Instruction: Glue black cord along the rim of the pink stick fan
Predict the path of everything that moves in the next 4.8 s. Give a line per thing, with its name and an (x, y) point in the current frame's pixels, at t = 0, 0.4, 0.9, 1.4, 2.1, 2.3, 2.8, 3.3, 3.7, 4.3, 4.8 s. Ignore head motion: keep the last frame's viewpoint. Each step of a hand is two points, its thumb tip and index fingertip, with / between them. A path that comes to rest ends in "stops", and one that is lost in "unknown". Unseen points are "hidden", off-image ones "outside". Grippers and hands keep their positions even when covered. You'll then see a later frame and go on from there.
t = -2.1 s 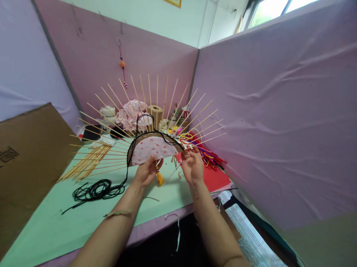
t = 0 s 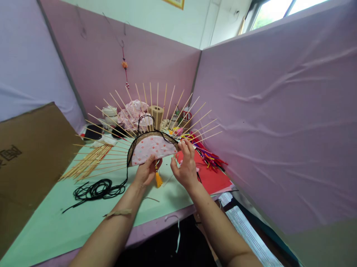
pink semicircular stick fan: (152, 144) (152, 145) (151, 147) (148, 145) (143, 143) (142, 142) (141, 142) (145, 144) (146, 145) stops
black cord: (138, 130) (137, 131) (144, 129) (136, 188) (142, 184) (140, 183) (140, 183) (142, 186) (142, 187) (141, 189) (141, 189)
pink hot glue gun: (180, 156) (180, 156) (180, 156) (180, 156) (188, 160) (188, 160) (202, 154) (205, 159) (200, 157) stops
right hand: (174, 160)/(181, 142) (181, 153)/(186, 142) (156, 119)/(151, 117) (156, 188)/(138, 182) (190, 162)/(192, 159) (186, 166)/(191, 162) (199, 156)/(195, 157) (203, 163)/(194, 167) (200, 165)/(192, 169) stops

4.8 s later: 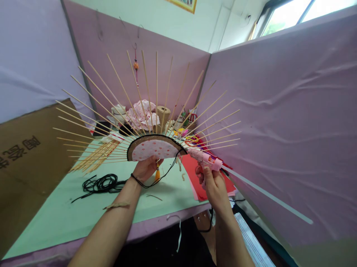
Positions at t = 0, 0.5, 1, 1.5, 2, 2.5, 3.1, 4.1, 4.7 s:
pink semicircular stick fan: (154, 145) (154, 145) (154, 146) (155, 146) (156, 147) (156, 147) (157, 148) (150, 142) (145, 140)
pink hot glue gun: (206, 159) (206, 159) (207, 160) (207, 160) (206, 160) (206, 161) (206, 160) (208, 156) (186, 161)
left hand: (157, 156)/(154, 154) (157, 156)/(154, 155) (157, 157)/(154, 155) (158, 157)/(155, 156) (158, 158)/(155, 157) (159, 158)/(156, 158) (160, 159)/(157, 158) (154, 151)/(151, 150) (151, 149)/(146, 148)
right hand: (205, 166)/(198, 171) (205, 167)/(199, 172) (205, 166)/(199, 172) (206, 167)/(199, 173) (205, 166)/(199, 173) (205, 167)/(200, 173) (205, 166)/(199, 173) (206, 163)/(203, 161) (182, 159)/(183, 153)

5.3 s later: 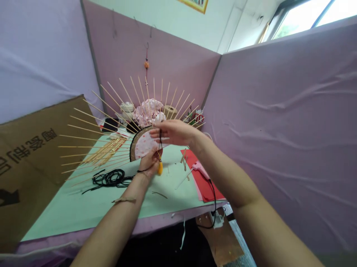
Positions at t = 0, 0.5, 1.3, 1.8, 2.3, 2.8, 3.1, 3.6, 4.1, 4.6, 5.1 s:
pink semicircular stick fan: (150, 140) (160, 140) (161, 142) (162, 141) (163, 142) (164, 141) stops
black cord: (161, 145) (148, 136) (147, 144) (148, 144) (149, 145) (150, 145) (150, 146) (151, 146) (152, 146) (153, 146) (152, 143)
left hand: (158, 146)/(154, 144) (161, 148)/(158, 147) (163, 149)/(160, 147) (165, 150)/(161, 148) (165, 150)/(162, 148) (167, 151)/(163, 149) (168, 151)/(164, 149) (168, 152)/(165, 149) (169, 152)/(166, 150) (170, 153)/(167, 150) (167, 151)/(164, 150)
right hand: (154, 124)/(155, 126) (160, 106)/(160, 108) (185, 140)/(184, 141) (185, 140)/(184, 142) (187, 139)/(186, 140) (187, 142)/(187, 142) (190, 139)/(189, 139) (187, 141)/(187, 144) (191, 139)/(190, 139) (189, 141)/(191, 143) (202, 132)/(199, 133)

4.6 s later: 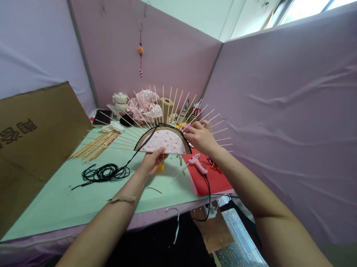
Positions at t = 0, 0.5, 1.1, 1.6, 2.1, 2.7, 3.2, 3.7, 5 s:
black cord: (147, 141) (146, 137) (146, 136) (145, 137) (146, 139) (149, 140) (148, 139) (149, 140) (161, 139)
right hand: (185, 136)/(187, 138) (199, 126)/(196, 127) (190, 139)/(191, 142) (192, 134)/(190, 135) (189, 138)/(189, 140) (187, 132)/(186, 135) (189, 131)/(187, 131) (185, 133)/(186, 135) (161, 143)/(162, 146)

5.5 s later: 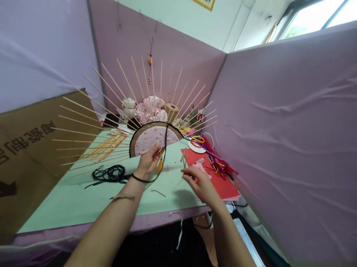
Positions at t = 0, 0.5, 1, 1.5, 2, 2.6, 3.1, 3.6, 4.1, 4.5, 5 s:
pink semicircular stick fan: (155, 136) (155, 140) (154, 136) (159, 141) (161, 145) stops
black cord: (155, 179) (149, 182) stops
pink hot glue gun: (201, 166) (199, 165) (204, 164) (217, 161) (210, 160) stops
left hand: (158, 145)/(156, 145) (159, 148)/(156, 144) (157, 145)/(155, 145) (161, 150)/(159, 146) (165, 153)/(163, 145) (166, 153)/(164, 144) (166, 153)/(164, 146) (166, 153)/(164, 147) (167, 154)/(165, 146) (167, 154)/(166, 145) (168, 154)/(167, 144)
right hand: (183, 175)/(181, 173) (197, 170)/(203, 169) unknown

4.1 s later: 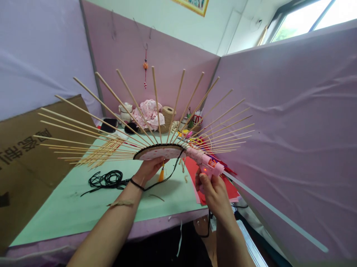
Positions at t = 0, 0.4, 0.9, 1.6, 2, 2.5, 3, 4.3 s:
pink semicircular stick fan: (159, 150) (159, 150) (159, 151) (159, 151) (160, 151) (160, 152) (152, 143) (160, 145)
black cord: (147, 189) (146, 189) (147, 189) (147, 189) (147, 189) (147, 189) (147, 189) (150, 118)
pink hot glue gun: (206, 162) (206, 163) (204, 163) (203, 163) (203, 163) (197, 170) (206, 169) (198, 172)
left hand: (165, 157)/(163, 149) (165, 157)/(164, 149) (166, 158)/(164, 147) (166, 158)/(166, 148) (166, 159)/(166, 147) (167, 158)/(166, 153) (156, 150)/(151, 147) (163, 152)/(159, 150)
right hand: (200, 173)/(196, 180) (200, 173)/(196, 177) (198, 173)/(196, 183) (197, 173)/(194, 180) (196, 173)/(195, 184) (193, 180)/(189, 185) (207, 170)/(208, 170) (151, 104)/(152, 106)

